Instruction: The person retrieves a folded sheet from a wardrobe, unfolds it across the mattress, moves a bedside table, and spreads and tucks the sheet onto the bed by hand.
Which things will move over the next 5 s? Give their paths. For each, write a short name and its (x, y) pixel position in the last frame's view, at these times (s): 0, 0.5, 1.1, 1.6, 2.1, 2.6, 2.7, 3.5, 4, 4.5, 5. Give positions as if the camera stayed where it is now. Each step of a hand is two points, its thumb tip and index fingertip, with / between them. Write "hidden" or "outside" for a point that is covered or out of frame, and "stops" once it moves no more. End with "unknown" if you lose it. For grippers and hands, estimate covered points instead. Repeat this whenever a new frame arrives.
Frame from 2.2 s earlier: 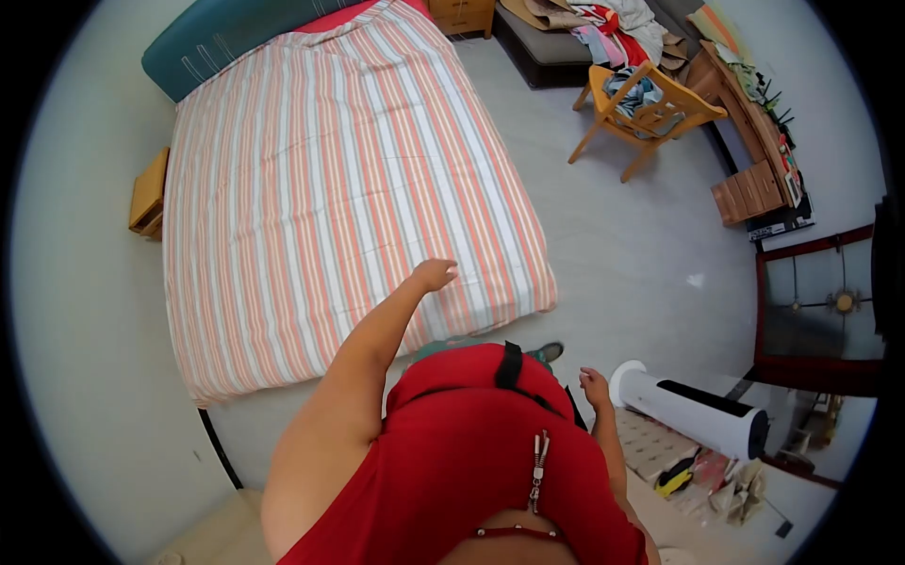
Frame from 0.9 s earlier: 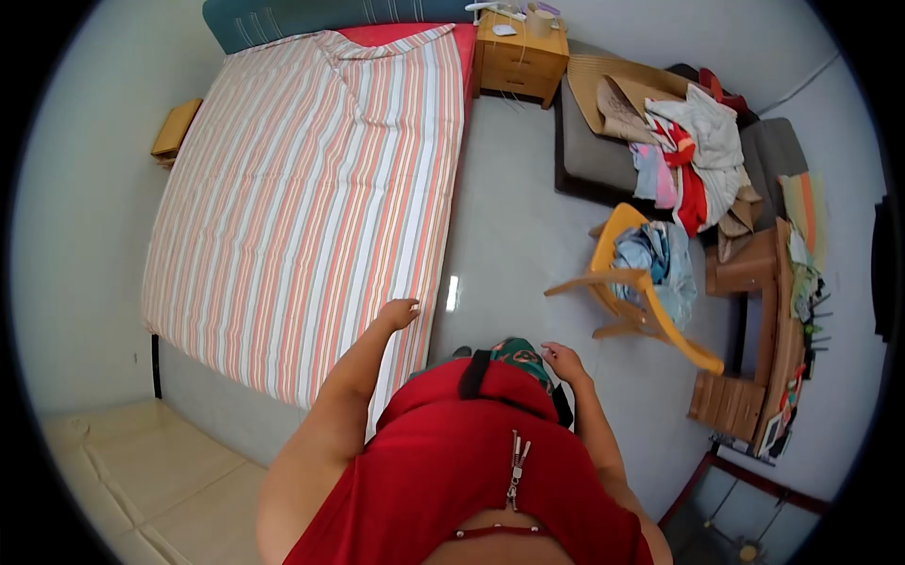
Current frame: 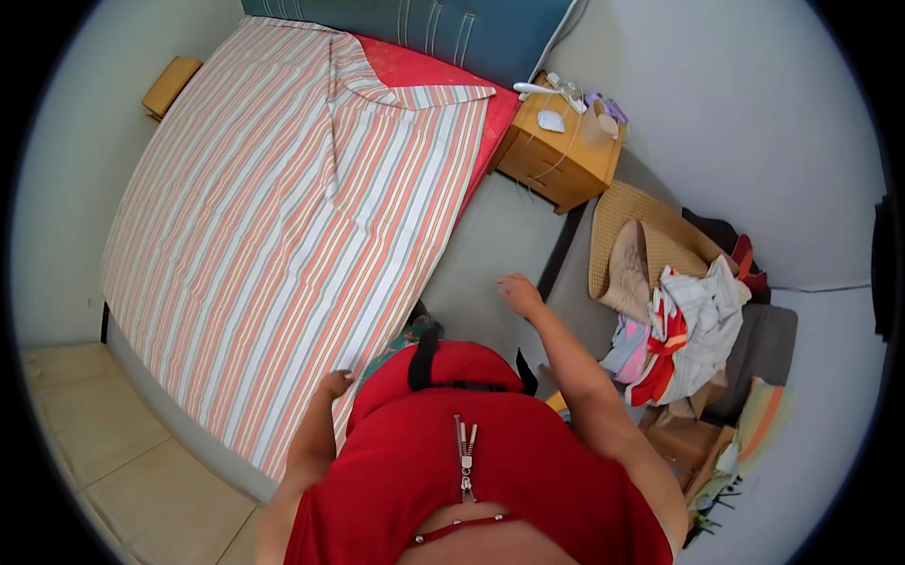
striped bed sheet: (271, 219) (271, 219) (291, 192) (312, 196) (324, 200) (337, 202) (338, 200) (356, 189) (353, 181) (356, 171) (353, 163)
left hand: (353, 378)/(348, 370) (375, 238)/(370, 234) (467, 185)/(449, 174) (466, 189)/(467, 188) (483, 208)/(483, 206) (474, 205)/(475, 200) (476, 212)/(472, 197) (472, 182)/(471, 183) (478, 168)/(478, 173) (475, 163)/(480, 170) (474, 159)/(479, 169)
right hand: (504, 291)/(500, 281) (493, 165)/(489, 165) (461, 99)/(448, 95) (484, 81)/(488, 84) (525, 99)/(525, 98) (482, 98)/(482, 90) (481, 96)/(486, 86) (493, 100)/(508, 96) (498, 112)/(516, 107) (518, 126)/(524, 123) (500, 114)/(502, 103)

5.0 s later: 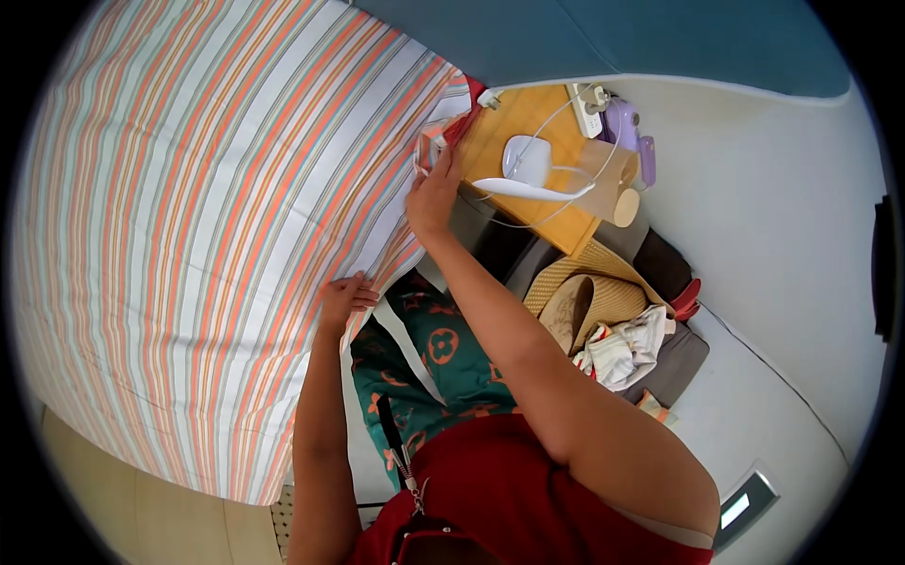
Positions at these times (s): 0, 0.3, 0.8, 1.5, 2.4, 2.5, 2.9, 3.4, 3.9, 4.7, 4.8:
striped bed sheet: (177, 198) (175, 203) (170, 203) (139, 205) (139, 205) (139, 205) (133, 204) (239, 245) stops
left hand: (360, 273)/(370, 286) (359, 272)/(369, 287) (358, 274)/(367, 289) (298, 280)/(292, 271) (120, 252)/(111, 274) (118, 252)/(110, 274) (117, 255)/(109, 276) (113, 255)/(107, 277) (118, 252)/(110, 274) (141, 250)/(123, 264) (174, 276)/(151, 280)
right hand: (425, 173)/(434, 146) (456, 163)/(454, 128) (420, 185)/(425, 151) (195, 161)/(168, 149) (133, 26)/(129, 8) outside unknown

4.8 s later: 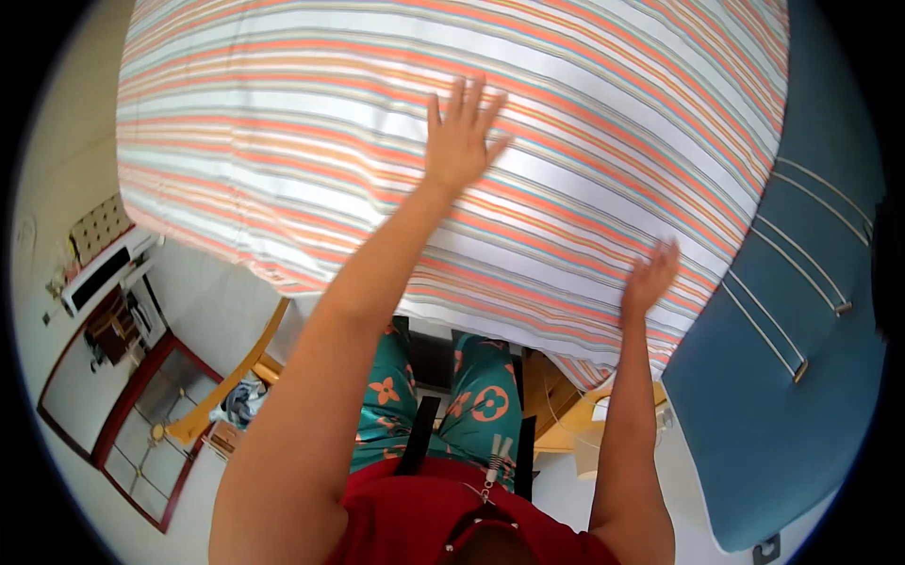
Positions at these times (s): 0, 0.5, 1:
striped bed sheet: (417, 99) (417, 99) (315, 163)
left hand: (508, 138)/(499, 94) (255, 253)/(234, 250) (207, 251)/(218, 249)
right hand: (643, 258)/(663, 239) (533, 247)/(559, 231) (406, 225)/(417, 195)

